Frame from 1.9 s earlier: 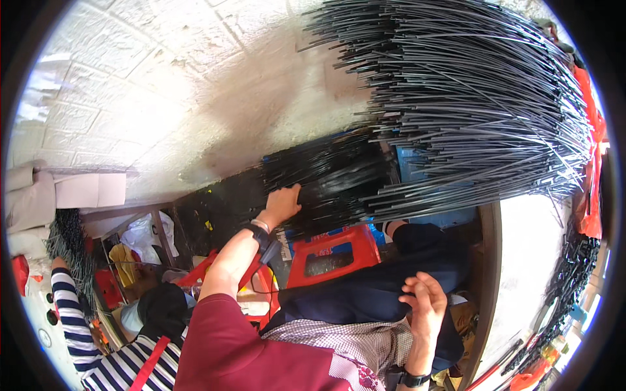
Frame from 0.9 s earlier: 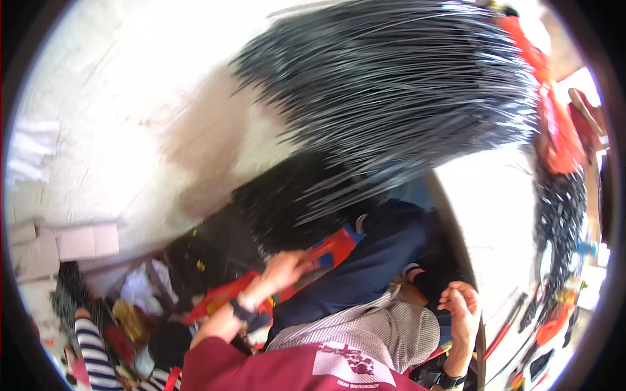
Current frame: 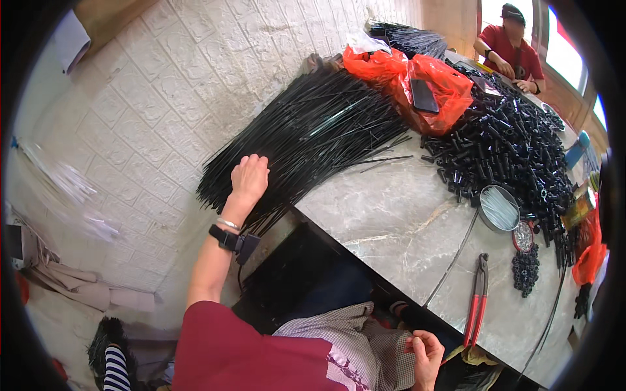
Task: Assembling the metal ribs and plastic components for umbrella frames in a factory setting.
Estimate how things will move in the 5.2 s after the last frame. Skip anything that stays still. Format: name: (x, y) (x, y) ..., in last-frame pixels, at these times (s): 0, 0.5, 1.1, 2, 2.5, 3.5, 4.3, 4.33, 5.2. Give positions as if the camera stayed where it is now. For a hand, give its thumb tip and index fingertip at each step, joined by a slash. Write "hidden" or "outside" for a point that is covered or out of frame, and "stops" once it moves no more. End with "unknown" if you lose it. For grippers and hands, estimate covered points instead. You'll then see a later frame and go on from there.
bundle of black umbrella ribs: hidden hidden hidden (339, 216) (345, 223) (351, 229) (355, 227) (356, 227) (344, 208)
left hand: (269, 170)/(264, 167) (278, 172)/(274, 173) (290, 242)/(273, 223) (313, 253)/(312, 243) (324, 261)/(325, 253) (325, 265)/(326, 264) (309, 194)/(301, 191) (309, 195)/(302, 191) (312, 184)/(306, 181)
right hand: (415, 338)/(413, 333) (397, 343)/(395, 339) (357, 309)/(353, 305) (330, 246)/(323, 242) (337, 249)/(332, 246) (350, 252)/(342, 246) (349, 251)/(343, 244) (350, 250)/(343, 245) (327, 240)/(321, 237)

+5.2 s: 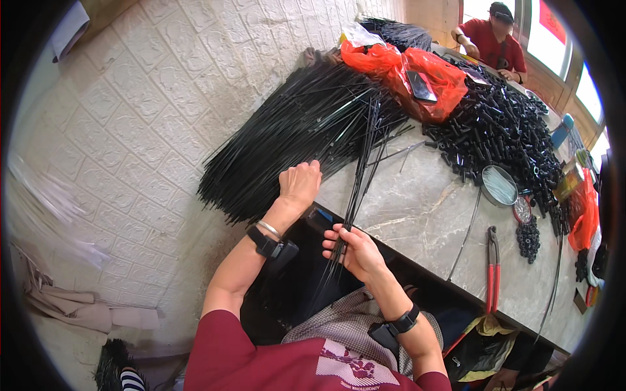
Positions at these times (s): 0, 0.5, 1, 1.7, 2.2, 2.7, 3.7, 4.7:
bundle of black umbrella ribs: (356, 195) (349, 197) (432, 189) (507, 197) (460, 199) (498, 225) (477, 217) (458, 209)
left hand: (319, 175)/(313, 172) (338, 185)/(341, 178) (351, 159)/(353, 129) (350, 148)/(345, 140) (461, 205)/(465, 220) (394, 198)/(388, 183) (454, 225)/(457, 230) (463, 210)/(465, 215)
right hand: (342, 229)/(336, 227) (336, 214)/(331, 209) (438, 197)/(421, 187) (506, 240)/(489, 220) (451, 254)/(436, 241) (493, 251)/(481, 239) (470, 258)/(460, 242) (446, 263)/(434, 255)

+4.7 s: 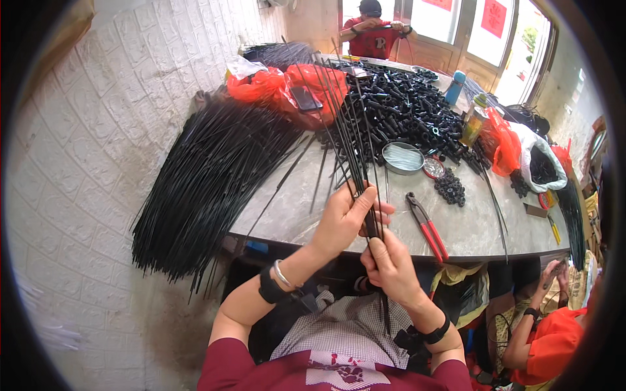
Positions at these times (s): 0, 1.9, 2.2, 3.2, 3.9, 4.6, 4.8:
bundle of black umbrella ribs: (365, 191) (393, 195) (405, 185) (414, 193) (408, 193) (383, 212) (352, 234)
left hand: (369, 190)/(373, 193) (386, 188)/(397, 169) (387, 221)/(396, 214) (391, 212)/(393, 192) (382, 207)/(385, 190) (371, 173)/(382, 163) (356, 200)/(379, 191)
right hand: (374, 239)/(361, 238) (404, 245)/(391, 252) (424, 235)/(406, 244) (427, 240)/(410, 247) (420, 240)/(406, 247) (388, 262)/(379, 265) (361, 270)/(354, 275)

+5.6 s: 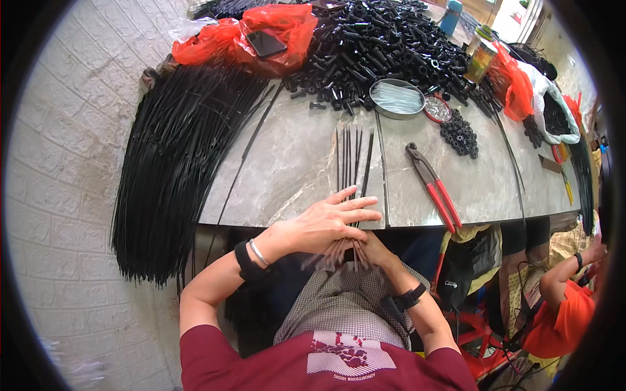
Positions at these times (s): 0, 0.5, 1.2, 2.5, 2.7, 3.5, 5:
bundle of black umbrella ribs: (349, 200) (354, 216) (360, 212) (358, 215) (355, 211) (354, 204) hidden
left hand: (353, 246)/(365, 239) (356, 246)/(372, 242) (355, 243)/(371, 238) (353, 248)/(369, 243) (357, 247)/(370, 241) (351, 243)/(379, 238) unknown
right hand: (346, 239)/(335, 239) (384, 250)/(387, 250) (364, 162)/(372, 148) (375, 164)/(380, 161) (360, 167)/(364, 160) (401, 105)/(399, 99) (380, 131)/(376, 129)

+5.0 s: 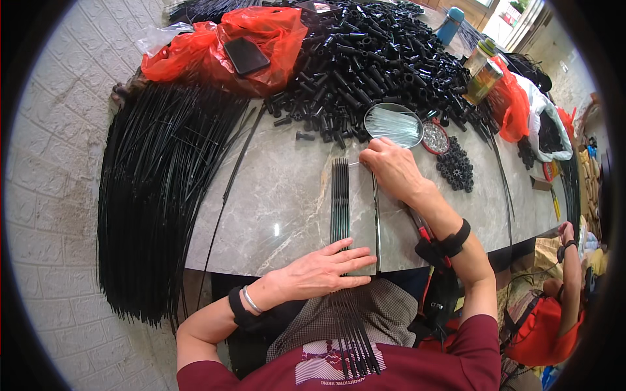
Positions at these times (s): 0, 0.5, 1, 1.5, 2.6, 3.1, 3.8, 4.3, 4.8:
right hand: (370, 162)/(366, 159) (371, 163)/(365, 158) (368, 165)/(366, 161) (368, 167)/(365, 162) (365, 167)/(361, 163) (366, 168)/(361, 166) (366, 165)/(362, 161) (384, 165)/(384, 160) (379, 170)/(378, 168)

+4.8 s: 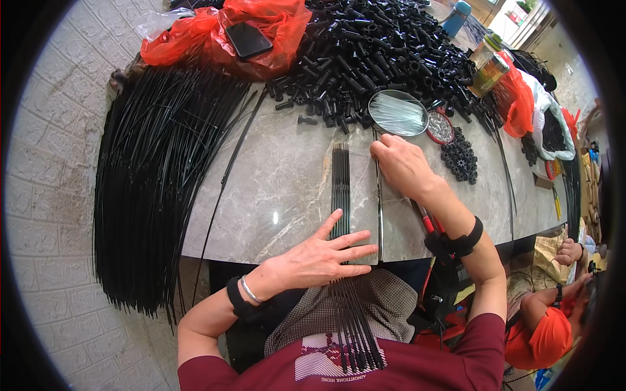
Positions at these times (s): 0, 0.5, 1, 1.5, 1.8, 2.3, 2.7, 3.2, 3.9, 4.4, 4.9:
thin silver wire: (359, 151) (360, 149) (360, 152) (358, 150) (358, 149) (357, 150) (344, 151) (338, 146) (339, 151) stops
right hand: (383, 158)/(382, 155) (385, 151)/(382, 149) (380, 153)/(377, 151) (377, 152)/(375, 150) (380, 151)/(378, 150) (379, 153)/(378, 154) (370, 153)/(366, 154) (362, 148)/(359, 147) (361, 154)/(354, 151) (405, 122)/(404, 121) (405, 117)/(400, 113)

